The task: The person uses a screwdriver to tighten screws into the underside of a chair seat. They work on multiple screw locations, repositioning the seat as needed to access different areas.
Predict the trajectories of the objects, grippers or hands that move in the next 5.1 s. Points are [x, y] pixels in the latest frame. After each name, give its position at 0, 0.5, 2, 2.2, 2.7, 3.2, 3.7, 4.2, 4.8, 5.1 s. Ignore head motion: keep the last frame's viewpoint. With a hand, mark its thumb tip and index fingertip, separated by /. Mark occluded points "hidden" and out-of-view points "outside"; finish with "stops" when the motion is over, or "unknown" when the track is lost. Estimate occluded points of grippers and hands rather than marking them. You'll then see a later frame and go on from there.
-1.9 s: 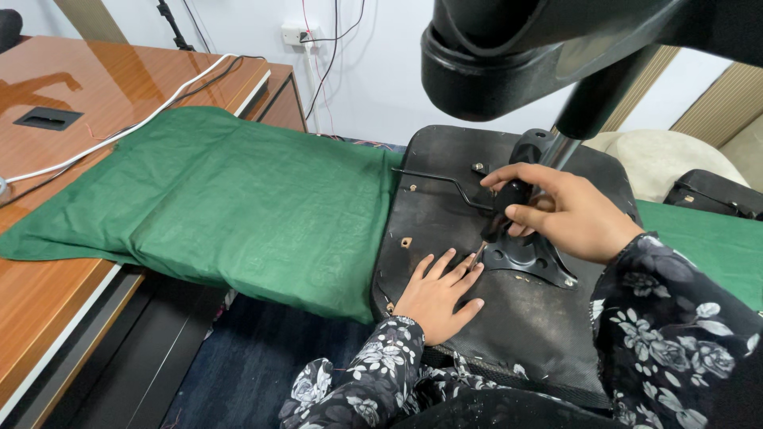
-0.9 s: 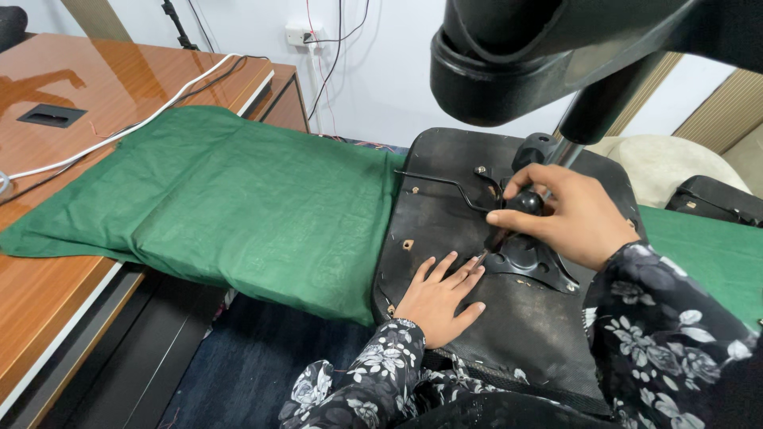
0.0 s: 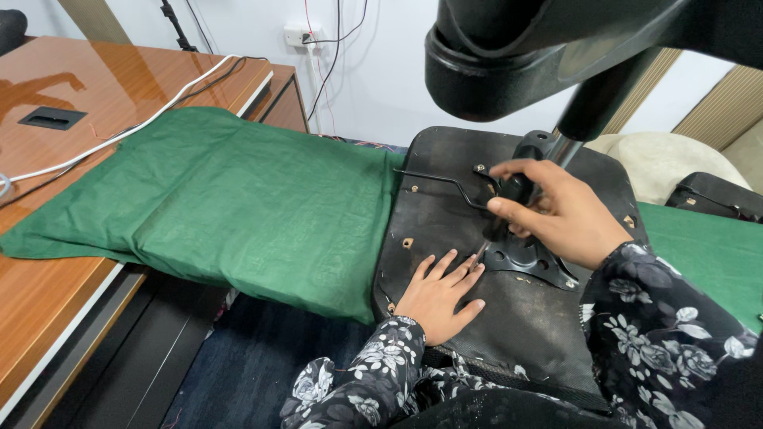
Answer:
right hand: [496, 209]/[497, 177] [498, 214]/[488, 170] [504, 213]/[498, 179] [497, 216]/[509, 192] [497, 219]/[503, 196] [495, 217]/[497, 192] [503, 222]/[491, 184] [509, 213]/[492, 181] [500, 222]/[503, 199] [504, 217]/[503, 192]

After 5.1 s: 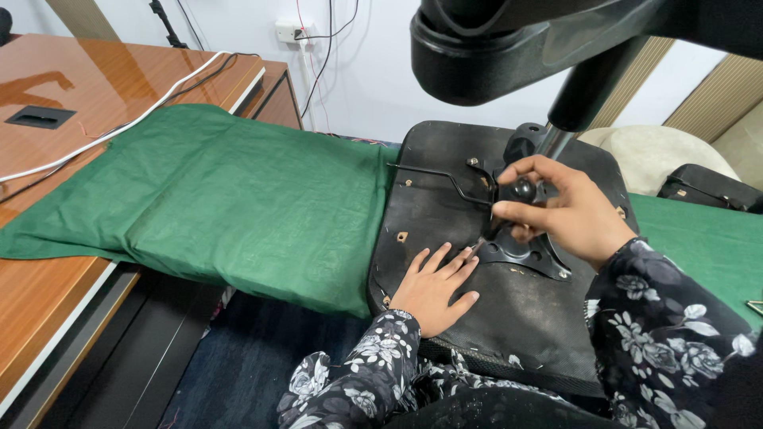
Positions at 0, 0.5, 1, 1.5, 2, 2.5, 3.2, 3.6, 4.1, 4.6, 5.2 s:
right hand: [500, 211]/[499, 186] [495, 211]/[487, 182] [498, 206]/[487, 173] [495, 205]/[498, 176] [494, 206]/[509, 186] [499, 213]/[492, 167] [494, 213]/[491, 173] [479, 214]/[473, 171] [492, 206]/[496, 179] [493, 211]/[509, 184] [501, 215]/[487, 178]

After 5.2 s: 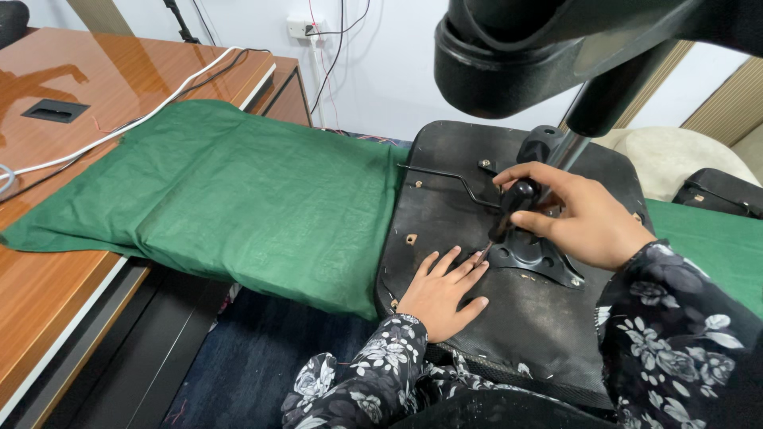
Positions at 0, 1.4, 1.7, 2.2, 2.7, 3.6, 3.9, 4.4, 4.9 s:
black-handled screwdriver: [505, 216] [513, 219] [509, 219] [503, 214] [499, 214] [494, 205] [502, 227] [505, 219] [506, 225]
right hand: [511, 219]/[497, 180] [511, 209]/[516, 185] [507, 218]/[501, 199] [505, 212]/[505, 184] [488, 199]/[509, 168] [505, 188]/[496, 160] [486, 207]/[511, 190] [519, 219]/[493, 199] [500, 219]/[492, 198]

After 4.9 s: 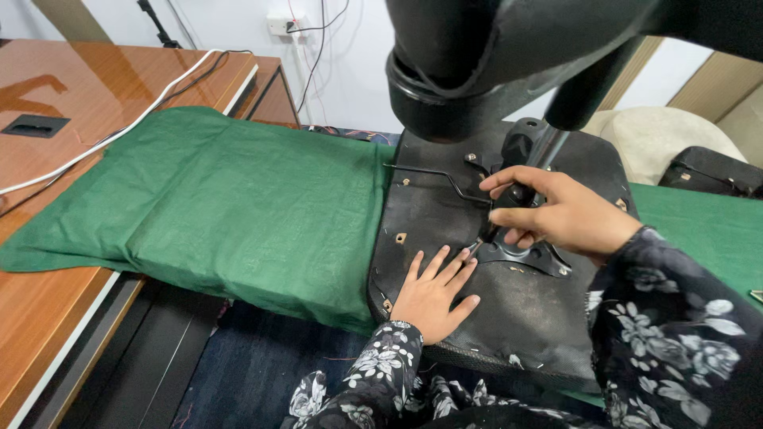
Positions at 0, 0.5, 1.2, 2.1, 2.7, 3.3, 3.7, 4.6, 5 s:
left hand: [476, 300]/[471, 260] [475, 302]/[471, 261] [473, 300]/[469, 260] [474, 301]/[469, 259] [475, 301]/[470, 259] [474, 264]/[474, 252] stops
right hand: [488, 214]/[480, 193] [481, 216]/[479, 188] [497, 216]/[481, 191] [506, 204]/[497, 179] [502, 210]/[513, 182] [504, 209]/[486, 174] [508, 210]/[499, 177] [514, 215]/[496, 177] [509, 218]/[494, 188]

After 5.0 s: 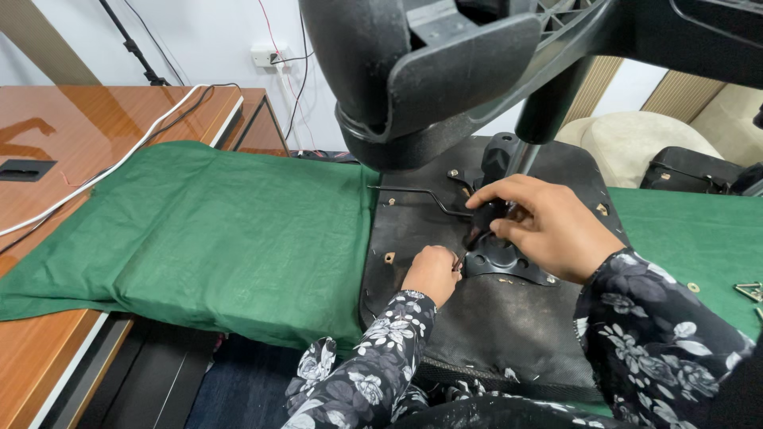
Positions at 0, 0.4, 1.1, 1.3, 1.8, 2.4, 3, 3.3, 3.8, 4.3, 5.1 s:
right hand: [488, 231]/[472, 203] [487, 239]/[475, 206] [483, 225]/[497, 193] [489, 231]/[492, 203] [481, 236]/[483, 200] [494, 230]/[489, 201] [485, 230]/[503, 208] [494, 227]/[486, 196] [495, 230]/[478, 197] [481, 229]/[492, 200] [491, 232]/[475, 200]

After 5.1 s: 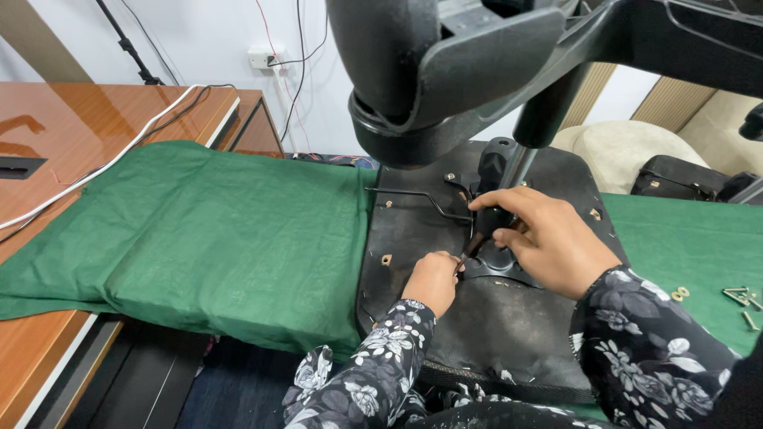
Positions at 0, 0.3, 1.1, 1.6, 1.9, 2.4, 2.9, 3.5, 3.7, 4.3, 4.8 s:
black-handled screwdriver: [478, 235] [478, 235] [476, 236] [482, 232] [488, 235] [491, 237] [491, 237] [491, 245] [497, 243] [491, 241] [487, 233]
right hand: [493, 238]/[477, 206] [485, 233]/[479, 198] [475, 231]/[494, 206] [487, 226]/[492, 202] [488, 227]/[504, 206] [485, 244]/[479, 204] [506, 237]/[493, 211] [491, 250]/[490, 221] [506, 244]/[492, 212] [493, 233]/[505, 213] [487, 228]/[500, 205]

